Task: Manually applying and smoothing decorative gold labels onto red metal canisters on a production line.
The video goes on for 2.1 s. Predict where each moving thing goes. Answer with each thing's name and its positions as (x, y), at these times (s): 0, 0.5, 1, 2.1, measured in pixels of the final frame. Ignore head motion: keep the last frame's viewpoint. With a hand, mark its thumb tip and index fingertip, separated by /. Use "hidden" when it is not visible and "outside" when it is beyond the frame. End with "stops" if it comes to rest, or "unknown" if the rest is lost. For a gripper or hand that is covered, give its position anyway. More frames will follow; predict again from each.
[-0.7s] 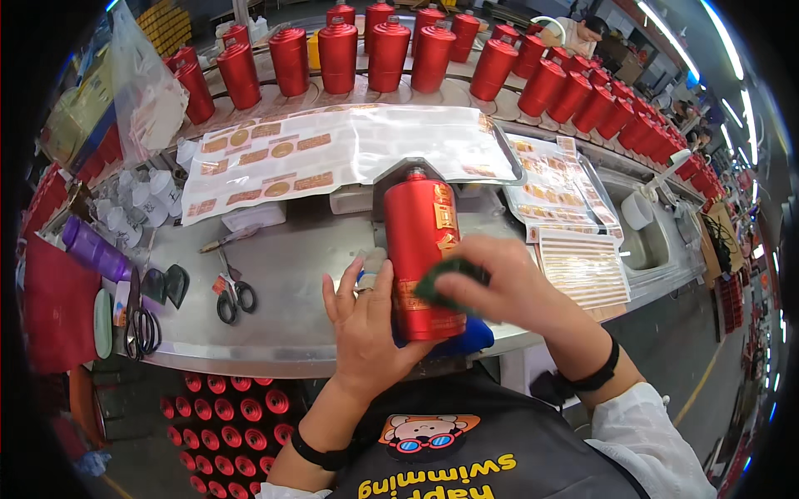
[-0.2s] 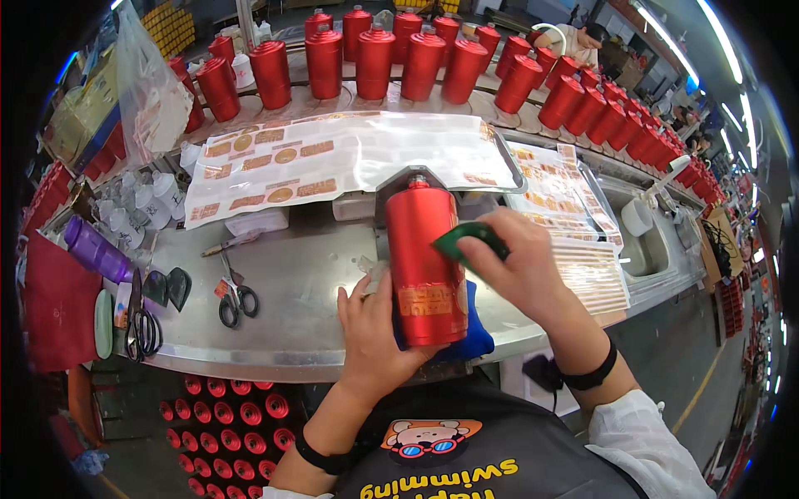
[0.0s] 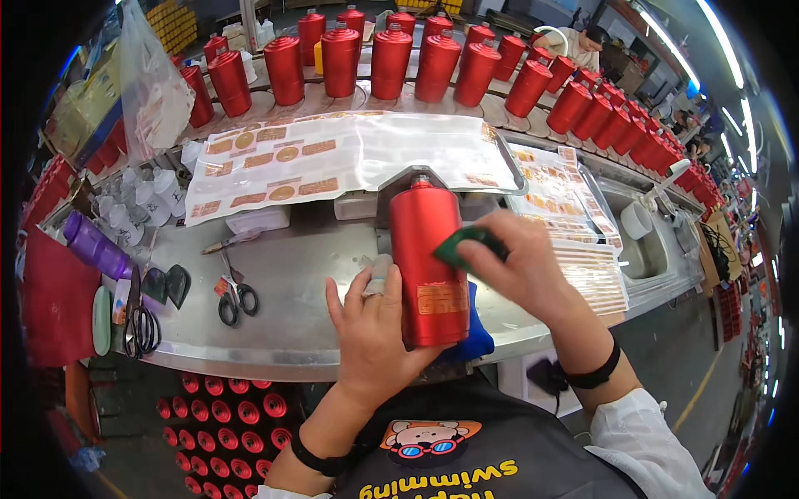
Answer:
green plastic scraper: (467, 246) (471, 238) (485, 293) (476, 296)
left hand: (449, 341)/(394, 270) (451, 335)/(398, 269) (444, 347)/(391, 278) (434, 347)/(382, 285)
right hand: (469, 258)/(475, 245) (458, 267)/(466, 252) (480, 279)/(480, 279) (477, 281)/(474, 283)

